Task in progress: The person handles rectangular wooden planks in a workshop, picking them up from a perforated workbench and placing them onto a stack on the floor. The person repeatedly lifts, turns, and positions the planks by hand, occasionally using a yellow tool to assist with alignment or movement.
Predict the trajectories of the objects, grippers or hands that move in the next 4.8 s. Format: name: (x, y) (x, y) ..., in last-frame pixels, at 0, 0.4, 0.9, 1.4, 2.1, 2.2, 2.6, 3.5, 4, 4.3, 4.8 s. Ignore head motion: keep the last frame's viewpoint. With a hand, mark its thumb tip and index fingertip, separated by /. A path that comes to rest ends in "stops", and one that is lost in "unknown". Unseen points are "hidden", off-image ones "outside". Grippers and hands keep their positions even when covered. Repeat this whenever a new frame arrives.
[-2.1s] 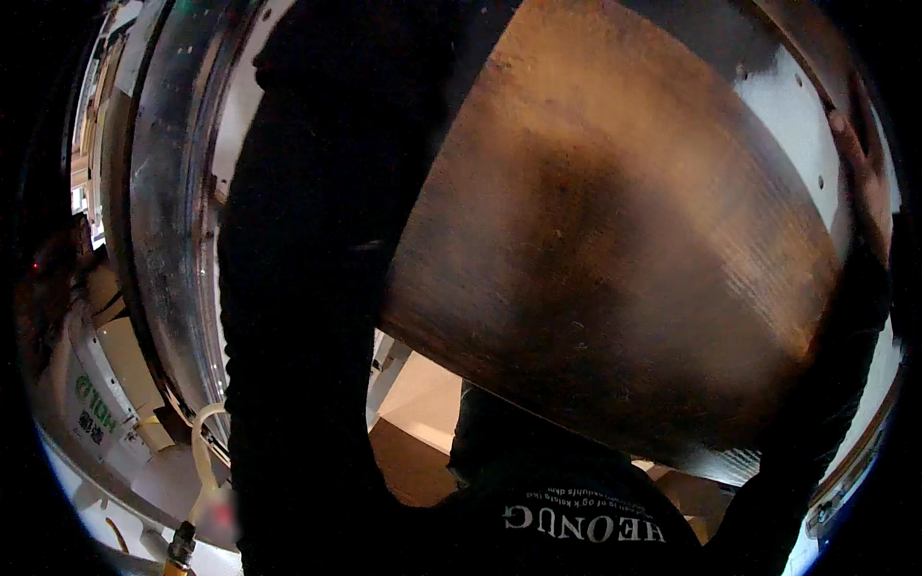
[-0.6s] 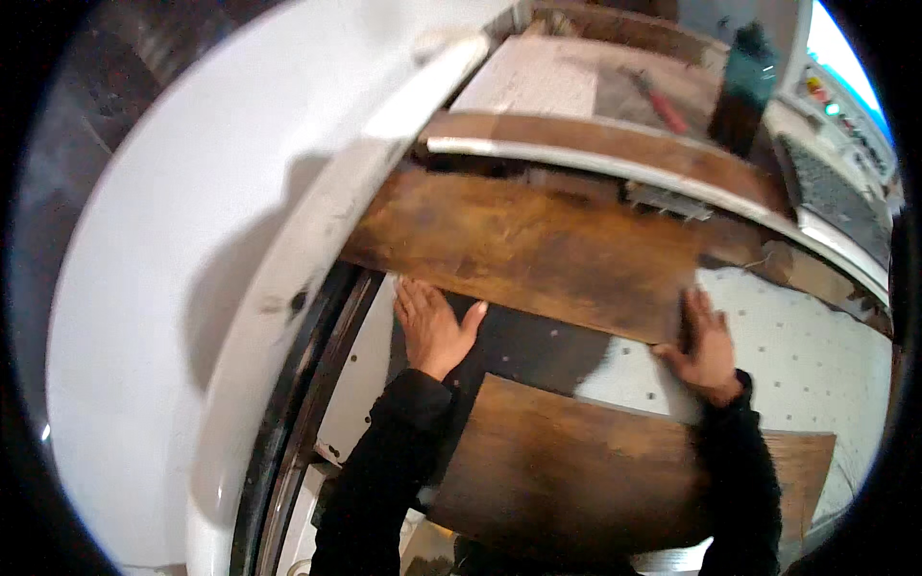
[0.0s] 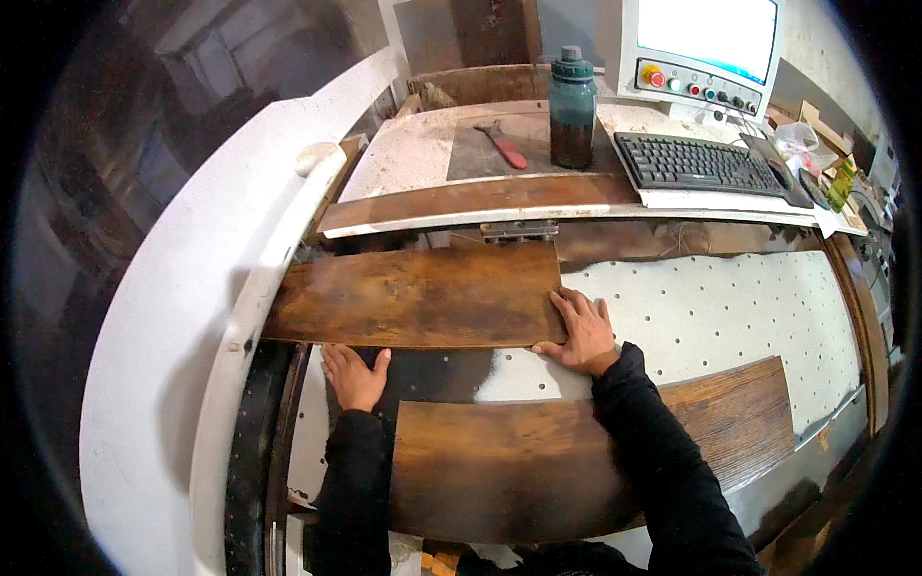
dark brown wooden plank: (421, 297) (423, 298) (417, 321) stops
dark brown wooden plank: (576, 464) (576, 464) (576, 464) (569, 450) (579, 439) (581, 439) (588, 446) (593, 435) (606, 441) (594, 438) (606, 441)
left hand: (382, 353)/(334, 347) (378, 354)/(332, 347) (382, 351)/(337, 343) (369, 435)/(361, 417) (402, 446)/(361, 442) (402, 450)/(360, 446) (407, 450)/(367, 442) unknown
right hand: (541, 347)/(561, 294) (537, 347)/(557, 293) (569, 363)/(589, 307) (734, 367)/(745, 340) (727, 366)/(734, 347) (731, 361)/(736, 345) (757, 345)/(760, 343) (765, 339)/(763, 341) stops

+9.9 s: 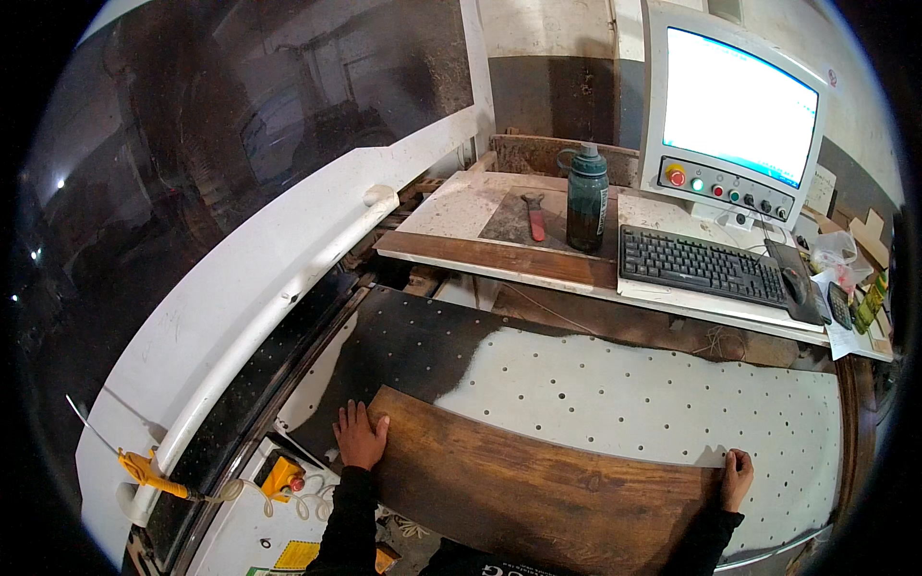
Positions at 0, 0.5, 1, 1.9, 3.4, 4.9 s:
dark brown wooden plank: (342, 295) (342, 295) (342, 295) (342, 295) (526, 348) (536, 351)
yellow air blow gun: (147, 471) (147, 471) (147, 471) (147, 471) (464, 395) hidden
right hand: (733, 453)/(731, 456) (733, 453)/(731, 454) (733, 454)/(731, 455) (740, 453)/(751, 446) (610, 410)/(643, 379) (631, 413)/(656, 400)

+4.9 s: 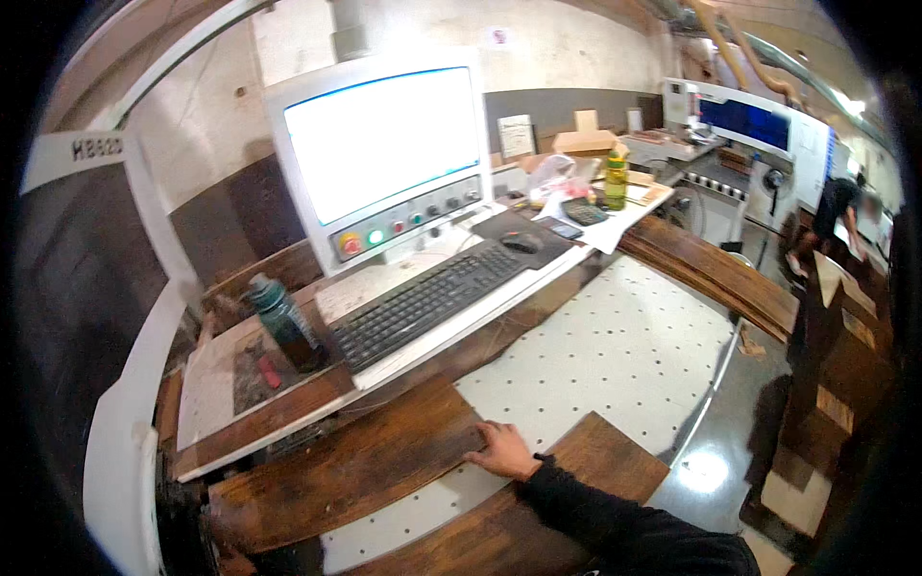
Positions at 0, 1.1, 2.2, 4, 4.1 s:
dark brown wooden plank: (353, 468) (685, 401) (720, 281) (296, 492) (292, 494)
dark brown wooden plank: (533, 518) (533, 518) (533, 518) (283, 499) (279, 500)
left hand: (227, 532)/(222, 547) (481, 377)/(487, 382) (684, 397)/(665, 386) (248, 535)/(222, 540) (248, 540)/(222, 545)
right hand: (470, 452)/(481, 425) (807, 421)/(801, 421) (779, 333)/(778, 332) (370, 510)/(365, 455) (367, 512)/(360, 459)

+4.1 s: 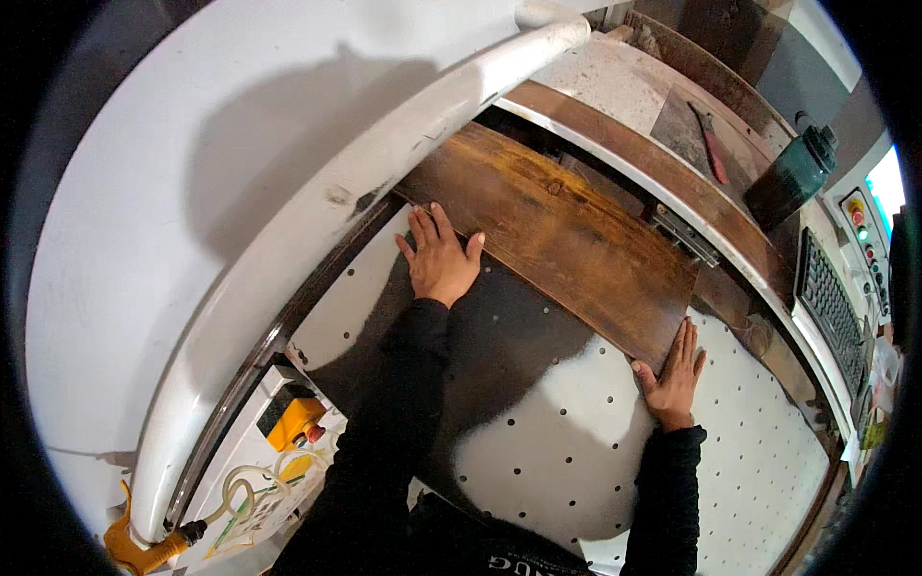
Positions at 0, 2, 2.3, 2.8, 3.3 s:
dark brown wooden plank: (559, 240) hidden (533, 232) (536, 228) (550, 222)
dark brown wooden plank: (559, 240) hidden (525, 213) (526, 225) (536, 207)
left hand: (476, 234)/(432, 206) (468, 195)/(424, 174) (470, 217)/(413, 200) (465, 225)/(411, 207) (468, 215)/(420, 197)

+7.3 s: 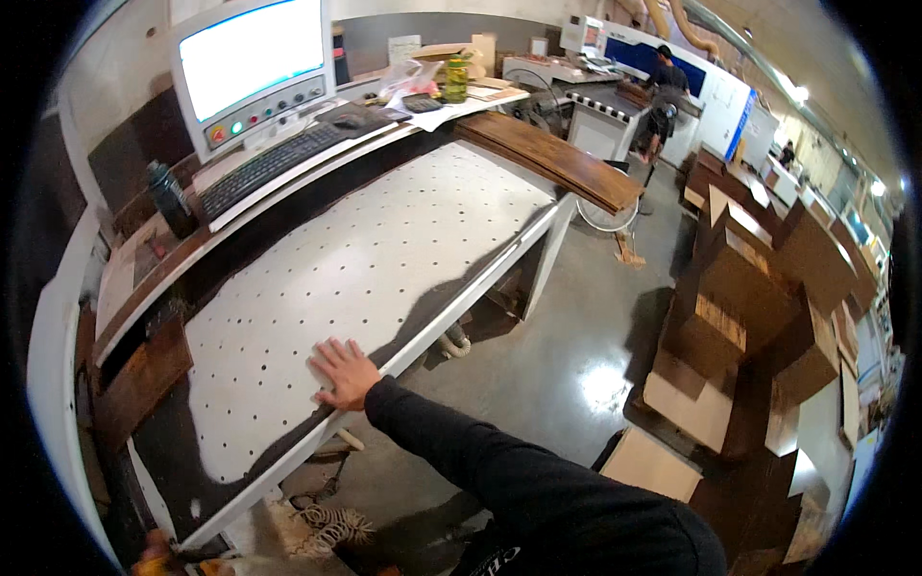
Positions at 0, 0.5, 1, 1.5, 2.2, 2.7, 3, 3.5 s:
yellow air blow gun: hidden hidden (490, 223) (506, 201) (573, 215) (541, 202) (488, 258) hidden
right hand: (321, 397)/(315, 358) (520, 396)/(501, 416) (581, 266)/(568, 264) (576, 214)/(587, 184) (607, 182)/(612, 189) (612, 172)/(606, 180) unknown

